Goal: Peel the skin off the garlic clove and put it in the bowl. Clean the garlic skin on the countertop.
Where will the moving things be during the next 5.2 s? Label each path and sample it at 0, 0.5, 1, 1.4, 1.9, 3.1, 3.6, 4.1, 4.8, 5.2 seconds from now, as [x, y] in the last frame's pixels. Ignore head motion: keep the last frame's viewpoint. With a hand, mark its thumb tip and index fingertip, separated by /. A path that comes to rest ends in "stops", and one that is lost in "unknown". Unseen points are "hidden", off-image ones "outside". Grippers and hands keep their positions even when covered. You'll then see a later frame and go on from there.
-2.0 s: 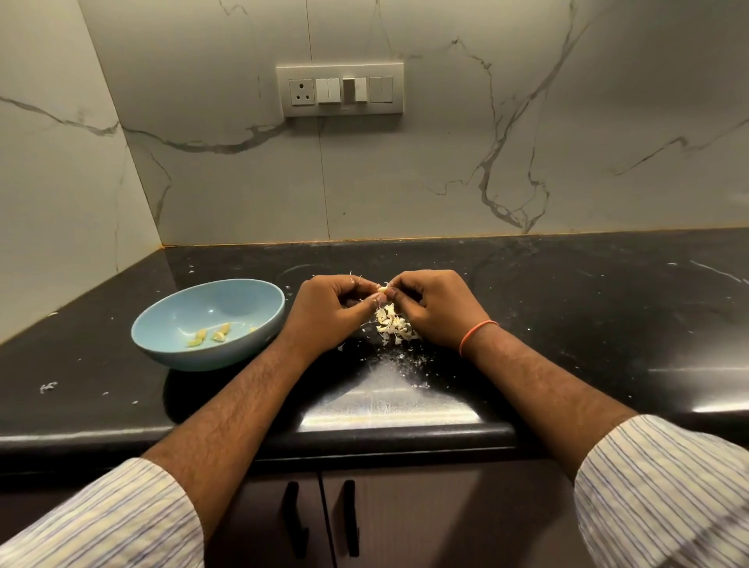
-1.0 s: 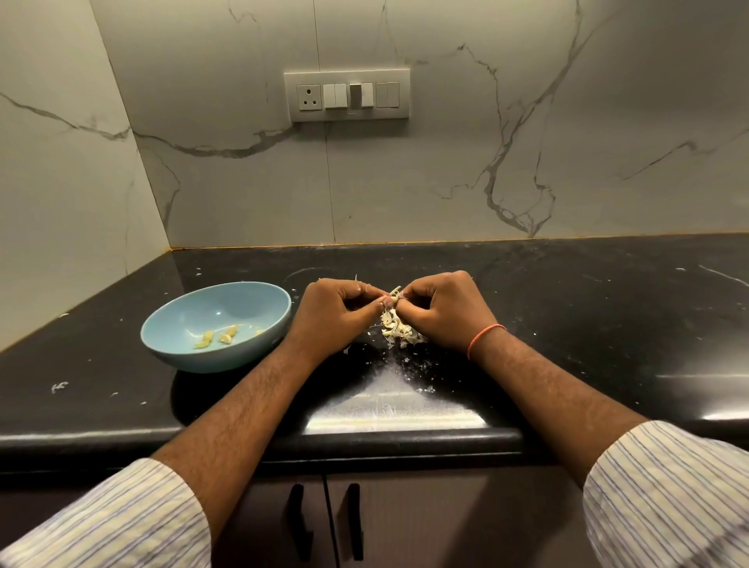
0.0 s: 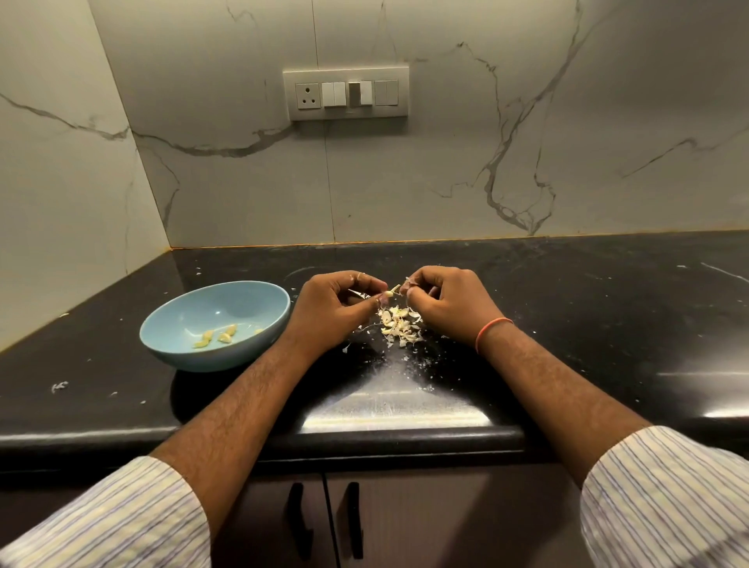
garlic clove: [392, 292] [392, 283] [296, 283] hidden hidden hidden hidden hidden hidden hidden
pile of garlic skins: [400, 324] [400, 324] [400, 324] [400, 324] [400, 324] [398, 327] [393, 325] [412, 336] [360, 332] [396, 336]
left hand: [385, 300]/[382, 288] [388, 292]/[386, 273] [277, 273]/[275, 257] [257, 273]/[262, 268] [389, 334]/[389, 313] [381, 307]/[390, 300] [322, 260]/[329, 262] [360, 271]/[342, 295] [282, 270]/[316, 276] [297, 273]/[330, 275]
right hand: [411, 287]/[405, 297] [397, 294]/[397, 279] [297, 288]/[304, 283] [316, 276]/[311, 267] [452, 324]/[447, 321] [405, 295]/[397, 304] [341, 274]/[334, 280] [469, 283]/[463, 280] [335, 343]/[337, 332] [381, 345]/[380, 329]

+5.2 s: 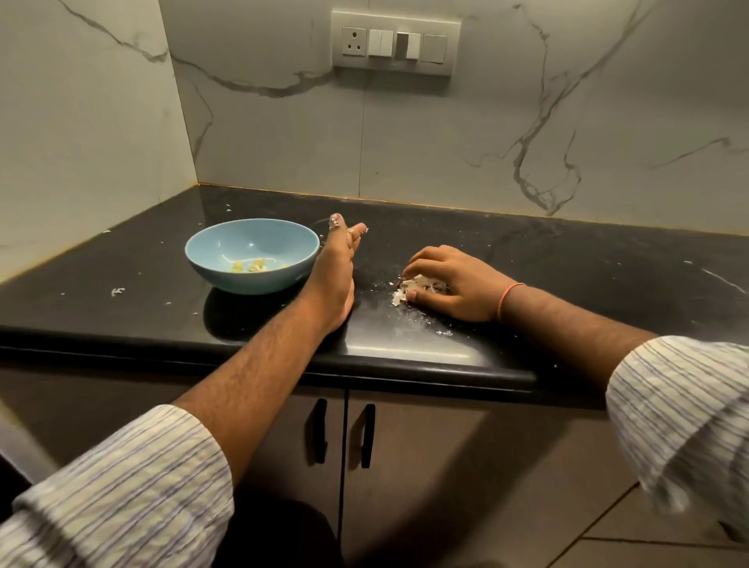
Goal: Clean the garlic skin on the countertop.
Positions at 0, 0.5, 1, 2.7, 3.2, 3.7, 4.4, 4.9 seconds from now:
pile of garlic skins: [421, 287] [432, 247] [161, 419] hidden outside outside hidden hidden
small garlic skin scraps: hidden [410, 290] [410, 290] [410, 290] [410, 290] [410, 290] [410, 290] [394, 291]
left hand: [339, 217]/[364, 224] [342, 227]/[368, 228] [122, 410]/[173, 364] unknown
right hand: [408, 293]/[405, 281] [401, 240]/[414, 262] [126, 383]/[111, 423] unknown

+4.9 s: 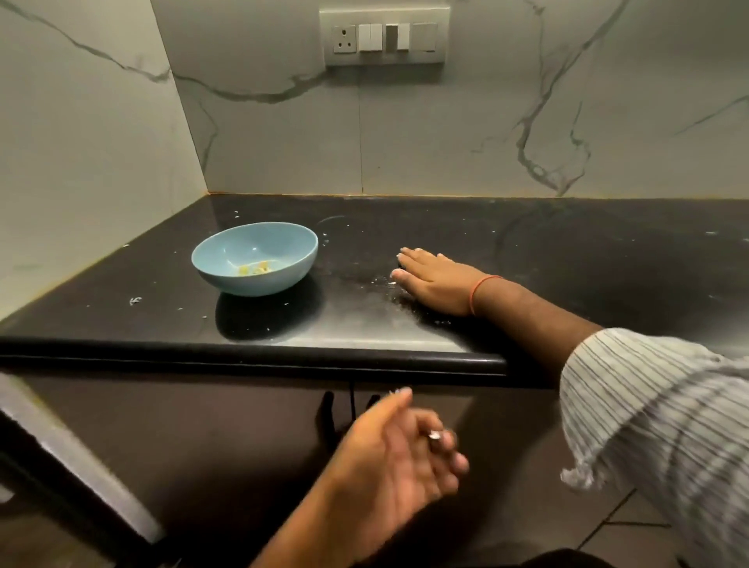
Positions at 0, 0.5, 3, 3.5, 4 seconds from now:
small garlic skin scraps: [396, 285] [404, 428] hidden hidden hidden
left hand: [412, 389]/[445, 427] [414, 367]/[448, 366] unknown
right hand: [397, 273]/[402, 255] [393, 387]/[370, 339] unknown

